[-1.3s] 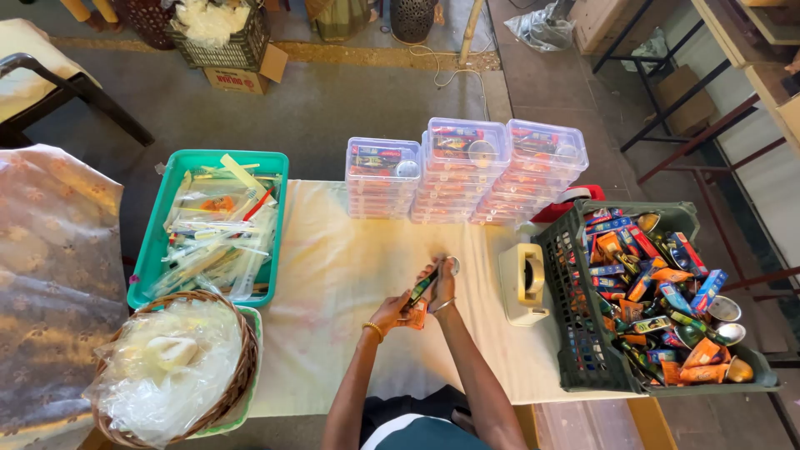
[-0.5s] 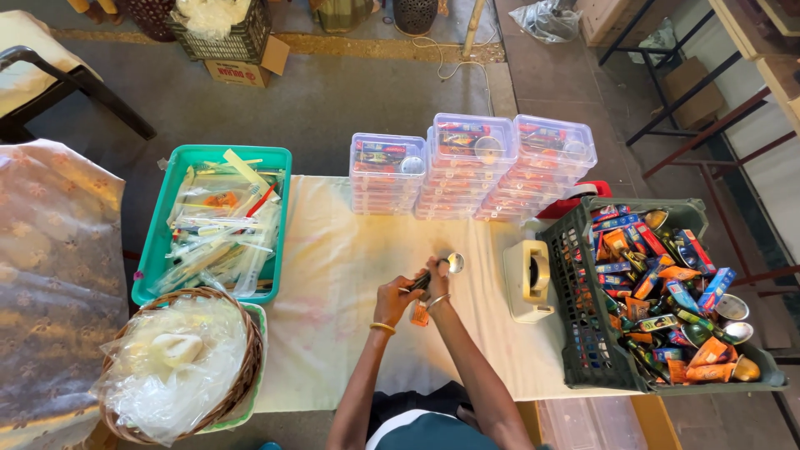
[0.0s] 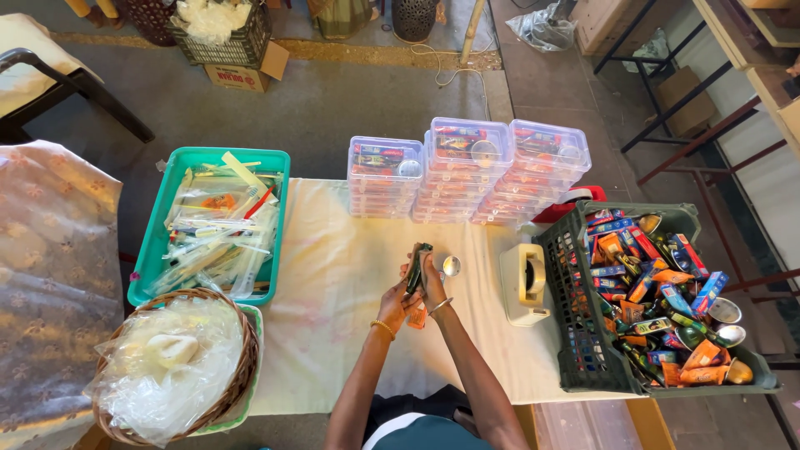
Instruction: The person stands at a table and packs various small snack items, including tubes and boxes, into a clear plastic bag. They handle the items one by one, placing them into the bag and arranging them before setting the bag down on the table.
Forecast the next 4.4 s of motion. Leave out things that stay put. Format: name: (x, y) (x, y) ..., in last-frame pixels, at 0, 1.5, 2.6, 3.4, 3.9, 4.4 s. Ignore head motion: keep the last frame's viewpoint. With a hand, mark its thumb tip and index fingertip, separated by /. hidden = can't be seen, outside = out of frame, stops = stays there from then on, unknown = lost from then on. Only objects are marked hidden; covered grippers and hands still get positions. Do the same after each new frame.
small dark green bottle: (415, 270) (421, 279) (402, 283) (378, 305) (395, 296) (407, 293)
small brown wiping cloth: (416, 260) (425, 267) (425, 269) (436, 288) (402, 291) (411, 301)
left hand: (404, 280)/(413, 282) (412, 284)/(411, 304) (387, 282)/(384, 274) (369, 316)/(367, 310) (389, 286)/(393, 300) (406, 301)/(408, 295)
right hand: (431, 252)/(409, 254) (441, 254)/(426, 258) (429, 288)/(440, 268) (445, 280)/(452, 281) (398, 300)/(403, 284) (416, 285)/(415, 299)

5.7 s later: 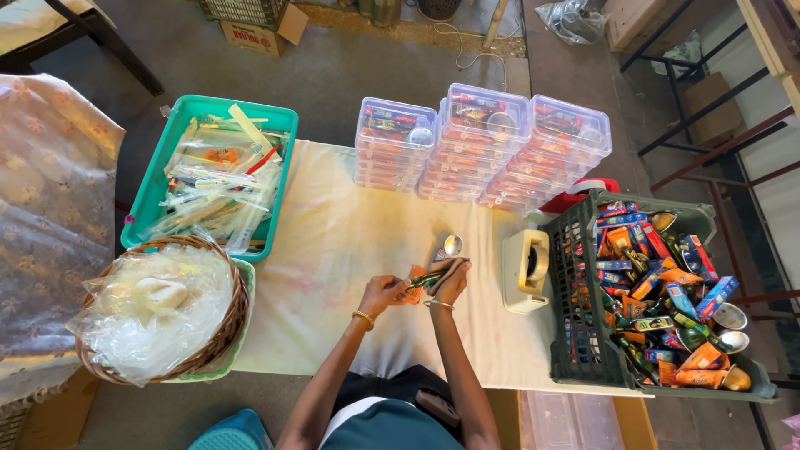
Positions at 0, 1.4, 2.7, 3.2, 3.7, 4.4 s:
small dark green bottle: (429, 276) (413, 289) (383, 262) (386, 268) (396, 281) (353, 266)
small brown wiping cloth: (442, 267) (419, 273) (404, 270) (401, 255) (405, 278) (400, 276)
left hand: (407, 281)/(407, 287) (405, 278)/(411, 297) (393, 272)/(397, 268) (382, 271)/(390, 275) (395, 288)/(401, 275) (363, 281)/(344, 265)
right hand: (470, 261)/(446, 263) (438, 256)/(427, 263) (398, 270)/(400, 269) (386, 285)/(386, 257) (410, 268)/(409, 277) (402, 285)/(411, 280)

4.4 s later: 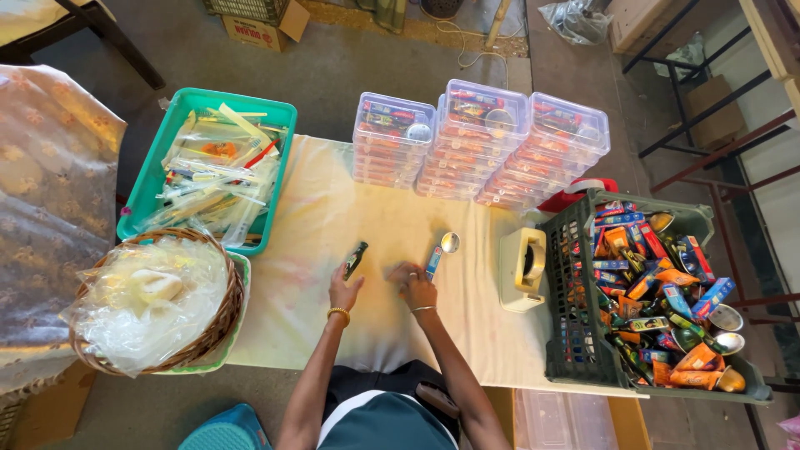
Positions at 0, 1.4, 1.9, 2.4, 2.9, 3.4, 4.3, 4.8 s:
small orange tube: hidden (390, 254) (377, 281) (382, 284) (406, 263) (399, 273) (387, 290) (390, 269)
small brown wiping cloth: (400, 273) (379, 266) (385, 261) (398, 258) (385, 261) (393, 260) (394, 265) (409, 261)
left hand: (363, 276)/(345, 260) (357, 252)/(388, 251) (356, 256)/(393, 258) (365, 253)/(402, 262) (366, 253)/(393, 256) (384, 258)/(394, 282) (395, 274)/(393, 278) (398, 272)/(388, 266)
right hand: (403, 282)/(411, 276) (380, 281)/(381, 255) (384, 274)/(387, 254) (394, 263)/(397, 252) (373, 279)/(377, 262) (394, 264)/(400, 272) (390, 277)/(396, 267) (404, 261)/(411, 258)

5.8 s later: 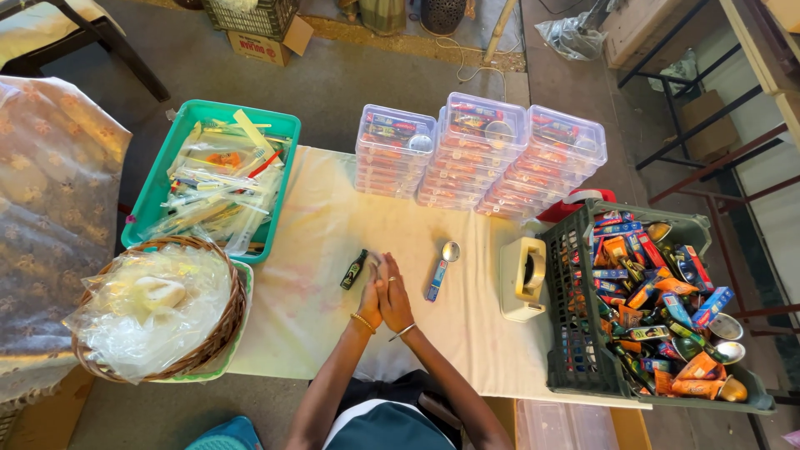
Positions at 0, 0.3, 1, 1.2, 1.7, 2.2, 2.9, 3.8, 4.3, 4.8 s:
small orange tube: (391, 290) (391, 294) (392, 301) (392, 303) (393, 307) (389, 290) (391, 291) (381, 301) stops
small brown wiping cloth: (375, 260) (400, 259) (397, 267) (377, 260) (399, 281) (401, 275) (400, 264) (394, 273) (377, 273) (392, 282)
left hand: (370, 263)/(391, 259) (378, 270)/(402, 263) (364, 266)/(410, 265) (352, 261)/(388, 254) (390, 274)/(397, 298) (377, 261)/(408, 263) (368, 259)/(408, 262) (390, 266)/(401, 270) (360, 264)/(368, 282) (388, 270)/(398, 273)
right hand: (380, 281)/(389, 255) (400, 271)/(404, 251) (407, 267)/(407, 251) (391, 280)/(392, 258) (405, 271)/(406, 278) (410, 270)/(415, 257) (408, 264)/(417, 249) (398, 266)/(397, 265) (372, 290)/(371, 271) (391, 278)/(389, 273)

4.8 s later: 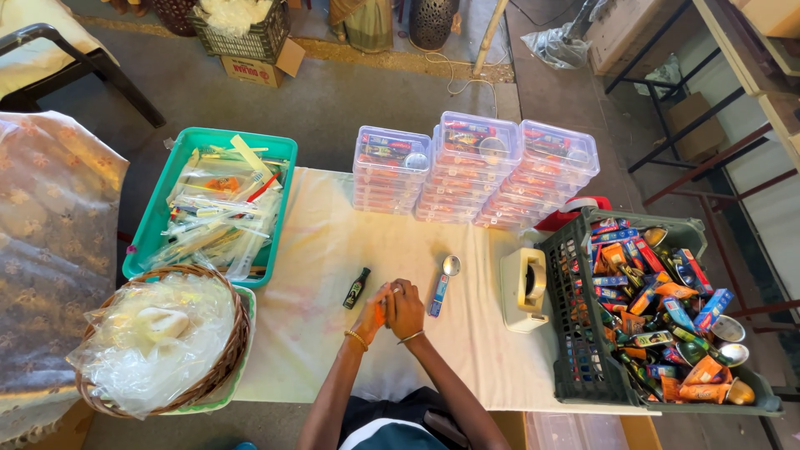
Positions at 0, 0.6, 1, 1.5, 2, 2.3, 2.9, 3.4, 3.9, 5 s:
small orange tube: (380, 311) (384, 313) (383, 317) (393, 326) (389, 317) (387, 311) (383, 299) (360, 286) hidden (388, 283)
small brown wiping cloth: (390, 295) (391, 294) (392, 293) (404, 281) (373, 285) (380, 278) (390, 285) (381, 296) (382, 283) (373, 283)
left hand: (386, 283)/(396, 285) (390, 288)/(398, 297) (386, 293)/(396, 293) (395, 305)/(400, 297) (364, 278)/(376, 278) (376, 278)/(387, 283) (386, 284)/(392, 284) (352, 275)/(360, 268) (383, 282)/(380, 271) (360, 272)/(392, 273)
right hand: (389, 292)/(387, 286) (391, 293)/(391, 286) (395, 289)/(394, 279) (419, 278)/(408, 286) (376, 296)/(378, 277) (381, 290)/(384, 268) (385, 286)/(393, 262) (380, 297)/(386, 288) (386, 291)/(380, 276) (378, 298)/(382, 274)

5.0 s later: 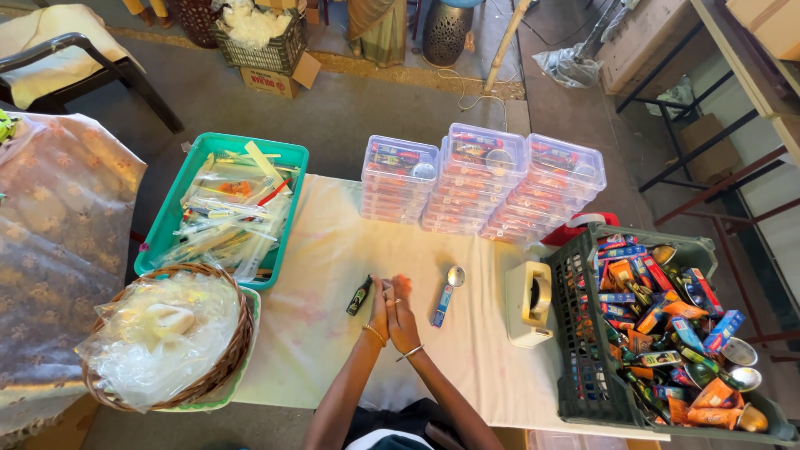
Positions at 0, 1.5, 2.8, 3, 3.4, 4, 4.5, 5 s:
small orange tube: (400, 288) (395, 320) (390, 312) hidden hidden hidden (332, 291) (332, 291)
small blue and red box: (442, 305) (442, 305) (442, 305) (442, 305) (442, 305) (449, 290) (440, 305) (397, 301)
small brown wiping cloth: (385, 286) (399, 290) (394, 293) (378, 292) (379, 296) (437, 285) (432, 299) (406, 296)
left hand: (373, 275)/(404, 278) (404, 303)/(408, 299) (374, 287)/(395, 297) (358, 276)/(395, 281) (399, 289)/(397, 304) (372, 292)/(361, 279) (396, 318)/(389, 311) (405, 316)/(404, 308)
right hand: (390, 301)/(394, 278) (405, 298)/(403, 283) (391, 300)/(389, 282) (388, 305)/(384, 288) (386, 304)/(387, 295) (434, 292)/(439, 290) (425, 314)/(436, 305) (406, 303)/(409, 303)

